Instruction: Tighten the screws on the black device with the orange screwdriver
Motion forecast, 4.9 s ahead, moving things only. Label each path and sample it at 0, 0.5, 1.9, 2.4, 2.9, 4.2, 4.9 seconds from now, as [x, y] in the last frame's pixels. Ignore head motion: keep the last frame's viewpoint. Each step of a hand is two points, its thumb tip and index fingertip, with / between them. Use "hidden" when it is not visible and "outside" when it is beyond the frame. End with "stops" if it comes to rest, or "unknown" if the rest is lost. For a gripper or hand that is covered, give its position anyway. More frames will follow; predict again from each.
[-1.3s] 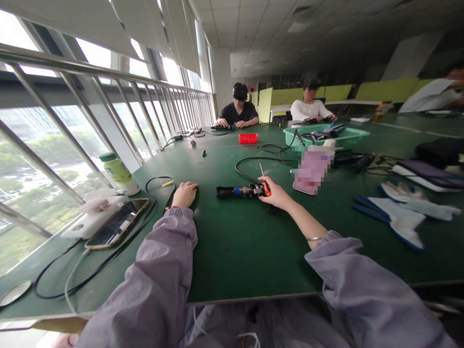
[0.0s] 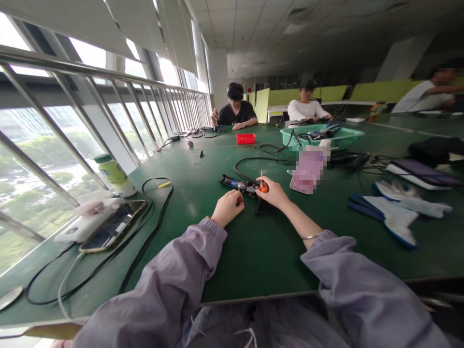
orange screwdriver: [263, 185] [258, 188] [258, 188] [258, 188] [258, 188] [271, 178] [269, 183]
left hand: [241, 204]/[243, 204] [240, 190]/[242, 189] [246, 194]/[247, 195] [246, 196]/[247, 197] [248, 196]/[250, 197] [243, 196]/[240, 183] [243, 196]/[241, 183]
right hand: [257, 192]/[256, 182] [253, 196]/[251, 186] [252, 192]/[250, 185] [251, 193]/[250, 186] [252, 190]/[252, 184] [263, 176]/[266, 180] [261, 178]/[263, 180]

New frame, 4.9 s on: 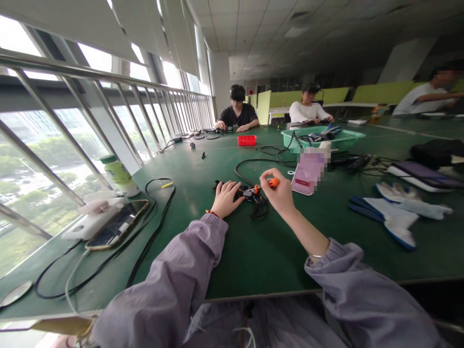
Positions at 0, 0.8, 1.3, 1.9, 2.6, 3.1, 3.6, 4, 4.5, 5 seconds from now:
right hand: [261, 179]/[264, 181] [265, 181]/[264, 171] [261, 182]/[263, 172] [260, 181]/[262, 176] [263, 180]/[265, 173] [260, 181]/[262, 178] [261, 179]/[263, 177] [262, 178]/[264, 173] stops

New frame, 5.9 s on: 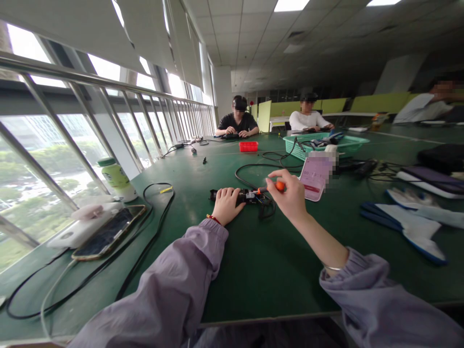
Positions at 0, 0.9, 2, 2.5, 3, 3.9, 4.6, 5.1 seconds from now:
right hand: [268, 181]/[270, 177] [267, 183]/[269, 173] [265, 183]/[269, 174] [265, 185]/[269, 168] [265, 185]/[265, 168] [265, 183]/[267, 175] stops

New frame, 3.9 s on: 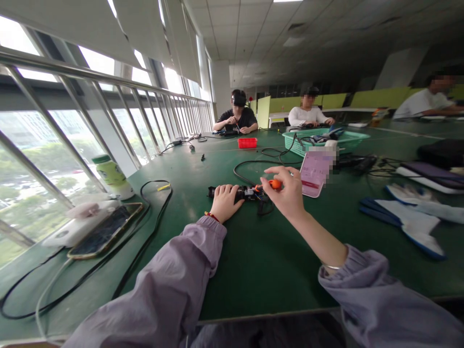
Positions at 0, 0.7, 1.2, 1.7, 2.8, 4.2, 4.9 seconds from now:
right hand: [264, 180]/[265, 171] [264, 182]/[265, 172] [263, 182]/[264, 174] [265, 183]/[265, 168] [263, 179]/[266, 182] [262, 185]/[265, 169] [265, 180]/[268, 173]

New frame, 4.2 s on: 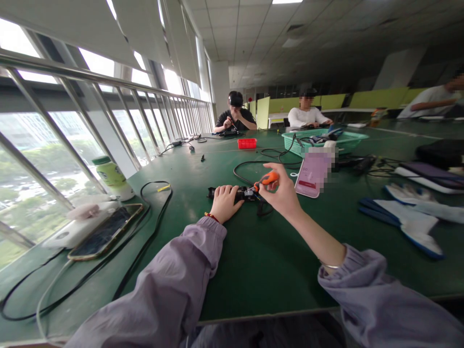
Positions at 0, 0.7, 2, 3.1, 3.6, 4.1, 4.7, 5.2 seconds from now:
orange screwdriver: [268, 179] [277, 183] [270, 184] [272, 186] [272, 186] [269, 178] [272, 186] [272, 188]

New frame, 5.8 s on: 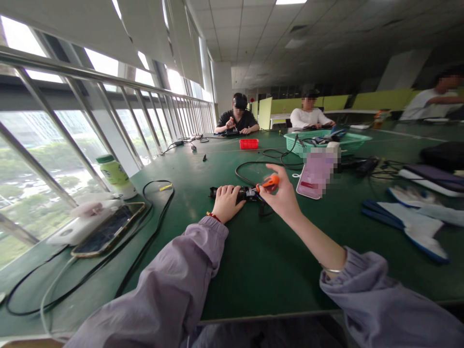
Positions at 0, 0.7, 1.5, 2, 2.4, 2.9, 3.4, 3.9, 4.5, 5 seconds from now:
right hand: [261, 188]/[265, 169] [260, 187]/[261, 180] [262, 185]/[265, 176] [264, 185]/[267, 173] [262, 186]/[265, 172] [263, 184]/[268, 172] [263, 186]/[270, 166] [261, 185]/[271, 166] [262, 185]/[265, 173] [262, 186]/[271, 164]

